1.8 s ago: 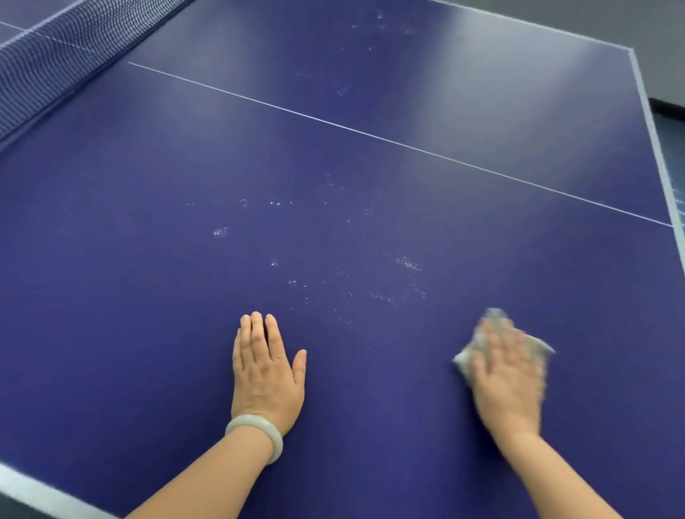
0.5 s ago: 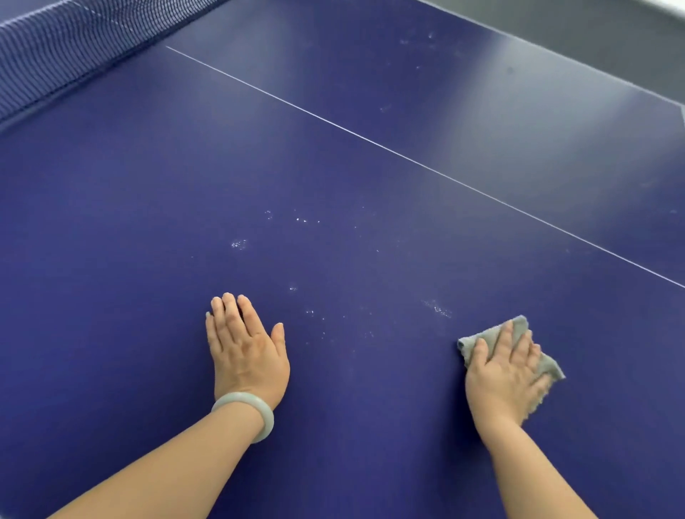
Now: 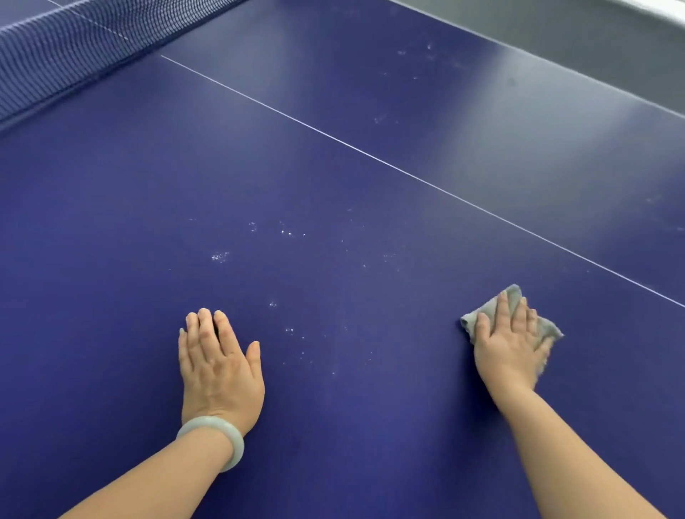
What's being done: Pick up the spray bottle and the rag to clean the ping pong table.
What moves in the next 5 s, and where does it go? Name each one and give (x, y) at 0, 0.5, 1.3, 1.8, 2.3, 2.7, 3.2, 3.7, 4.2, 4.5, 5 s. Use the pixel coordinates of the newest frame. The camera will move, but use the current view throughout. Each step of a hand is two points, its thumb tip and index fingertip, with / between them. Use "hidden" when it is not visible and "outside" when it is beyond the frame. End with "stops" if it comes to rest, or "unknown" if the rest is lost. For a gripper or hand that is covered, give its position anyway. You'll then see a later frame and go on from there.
grey cleaning rag: (511, 329) (487, 264) (447, 236) (418, 278) (413, 325) (336, 353) (349, 444) (335, 412) (291, 368) (243, 345) (234, 296)
left hand: (248, 350)/(210, 324) (249, 344)/(212, 324) (251, 345)/(212, 320) (249, 344)/(212, 318) (249, 347)/(210, 322) (250, 345)/(212, 317) (248, 344)/(212, 316) (159, 322)/(143, 286) (139, 319)/(133, 281) (138, 317)/(133, 280) (140, 319)/(135, 291)
right hand: (487, 317)/(512, 297) (473, 256)/(484, 237) (422, 231)/(438, 212) (395, 278)/(407, 248) (391, 326)/(400, 293) (307, 357)/(326, 316) (318, 435)/(356, 402) (303, 410)/(341, 372) (257, 369)/(293, 334) (214, 352)/(244, 309) (211, 308)/(224, 269)

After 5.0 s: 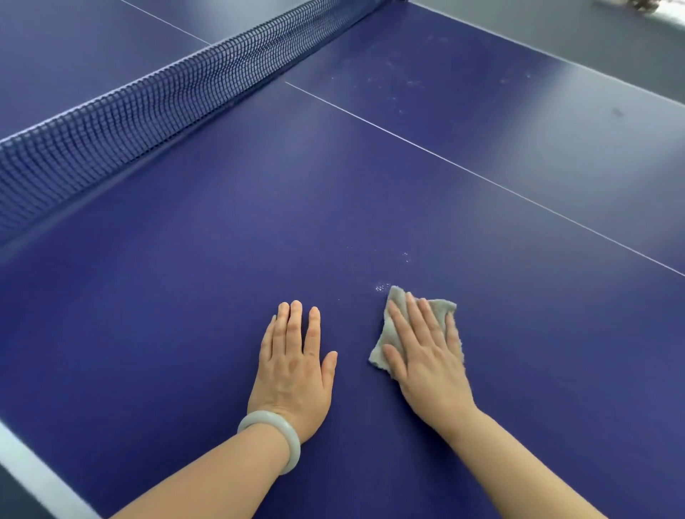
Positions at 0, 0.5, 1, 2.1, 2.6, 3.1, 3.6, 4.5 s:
grey cleaning rag: (414, 332) (372, 245) (412, 289) (430, 401) (488, 413) (447, 502) outside (347, 489)
left hand: (328, 351)/(304, 319) (326, 352)/(303, 323) (328, 348)/(307, 307) (239, 387)/(223, 338) (231, 400)/(217, 347) (228, 397)/(214, 347) (226, 394)/(214, 348) (221, 400)/(212, 348)
right hand: (393, 344)/(398, 302) (351, 243)/(361, 216) (389, 283)/(409, 255) (398, 400)/(419, 357) (461, 415)/(474, 375) outside/(413, 459) outside (310, 484)/(344, 439)

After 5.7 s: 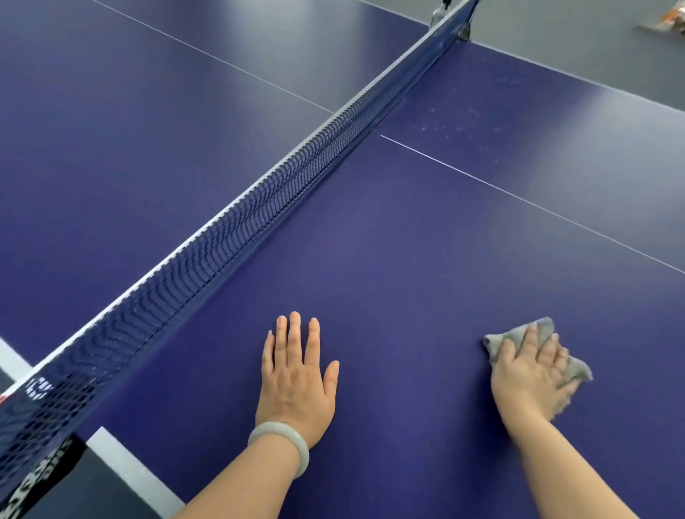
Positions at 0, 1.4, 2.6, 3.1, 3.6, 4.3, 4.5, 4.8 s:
grey cleaning rag: (537, 360) (443, 515) outside outside outside outside outside outside
left hand: (332, 359)/(308, 321) (333, 364)/(309, 318) outside outside outside outside outside outside
right hand: (513, 343)/(538, 328) (415, 518)/(440, 467) outside outside outside outside outside outside

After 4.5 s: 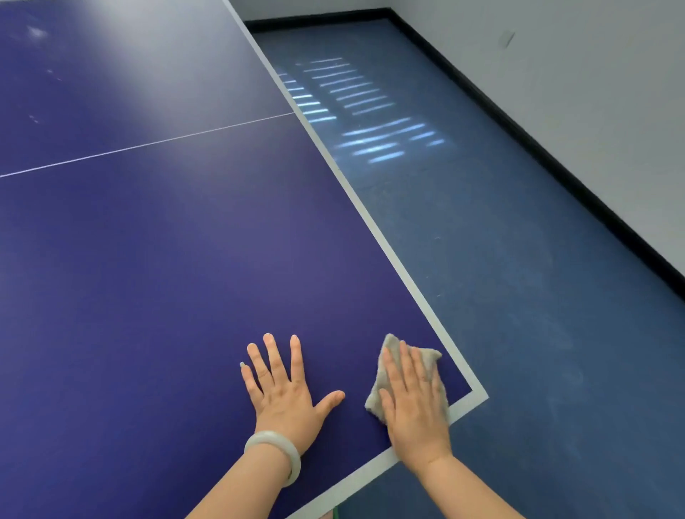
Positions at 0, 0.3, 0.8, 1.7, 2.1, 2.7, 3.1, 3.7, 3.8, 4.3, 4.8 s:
grey cleaning rag: (405, 380) (450, 354) (432, 330) (497, 238) (466, 156) (392, 78) (342, 65) (276, 95) (274, 97) (228, 135) (209, 137)
left hand: (339, 384)/(285, 336) (342, 382)/(290, 339) (348, 383)/(288, 334) (449, 243)/(426, 240) (406, 178)/(388, 180) (345, 116)/(329, 123) (334, 117)/(319, 128) (266, 146)/(247, 162) (261, 153)/(243, 170) (256, 161)/(244, 186) (257, 163)/(244, 186)
right hand: (387, 387)/(392, 350) (437, 359)/(442, 327) (421, 335)/(431, 302) (496, 228)/(502, 237) (464, 146)/(471, 155) (389, 71)/(396, 75) (335, 57)/(342, 64) (279, 100)/(258, 104) (284, 105)/(265, 112) (244, 143)/(217, 150) (223, 148)/(191, 149)

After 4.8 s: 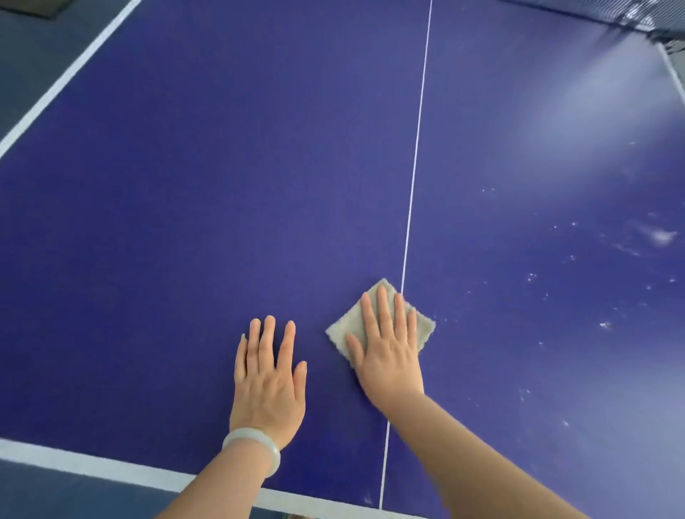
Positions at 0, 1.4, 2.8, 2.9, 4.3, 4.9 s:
grey cleaning rag: (381, 327) (549, 488) (502, 401) (467, 372) (569, 386) (627, 470)
left hand: (298, 362)/(283, 328) (315, 367)/(296, 329) (410, 409)/(371, 374) (406, 406)/(371, 373) (411, 410)/(371, 377) (409, 412)/(371, 377)
right hand: (354, 335)/(370, 297) (526, 485)/(533, 443) (483, 408)/(482, 367) (451, 386)/(442, 346) (548, 388)/(557, 356) (599, 459)/(615, 429)

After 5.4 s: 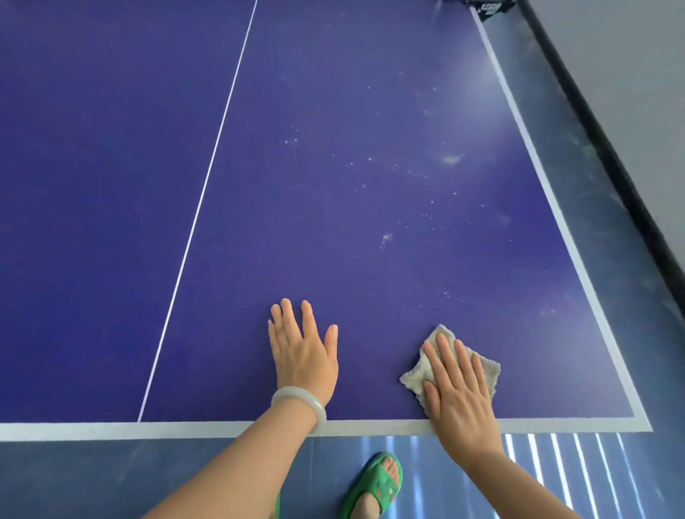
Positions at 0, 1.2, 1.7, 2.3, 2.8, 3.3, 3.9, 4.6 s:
grey cleaning rag: (451, 372) (497, 305) (478, 279) (395, 239) (409, 292) (422, 338) (496, 345) (589, 344)
left hand: (329, 324)/(301, 299) (336, 330)/(300, 308) (336, 326)/(301, 305) (335, 326)/(301, 307) (335, 327)/(301, 310) (335, 330)/(301, 311) (355, 325)/(330, 298) (446, 324)/(407, 306)
right hand: (431, 382)/(430, 346) (477, 305)/(484, 279) (461, 278)/(467, 254) (383, 245)/(378, 222) (396, 302)/(389, 274) (406, 351)/(401, 319) (474, 346)/(480, 319) (582, 351)/(566, 321)

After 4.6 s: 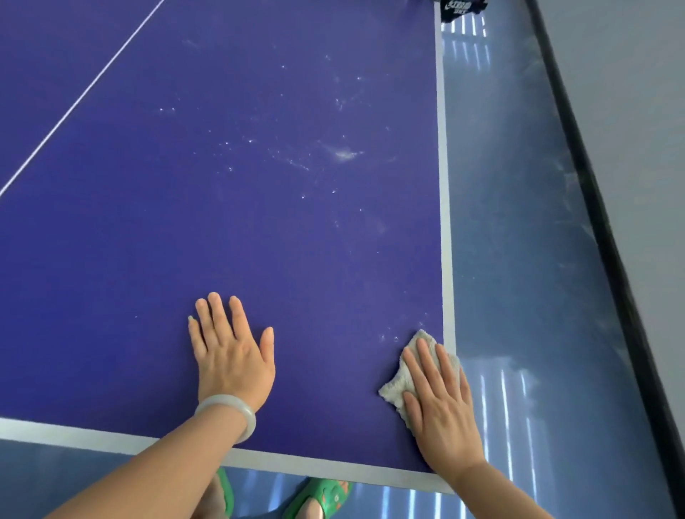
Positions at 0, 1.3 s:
grey cleaning rag: (422, 381) (372, 332)
right hand: (411, 387)/(409, 350) (352, 337)/(358, 305)

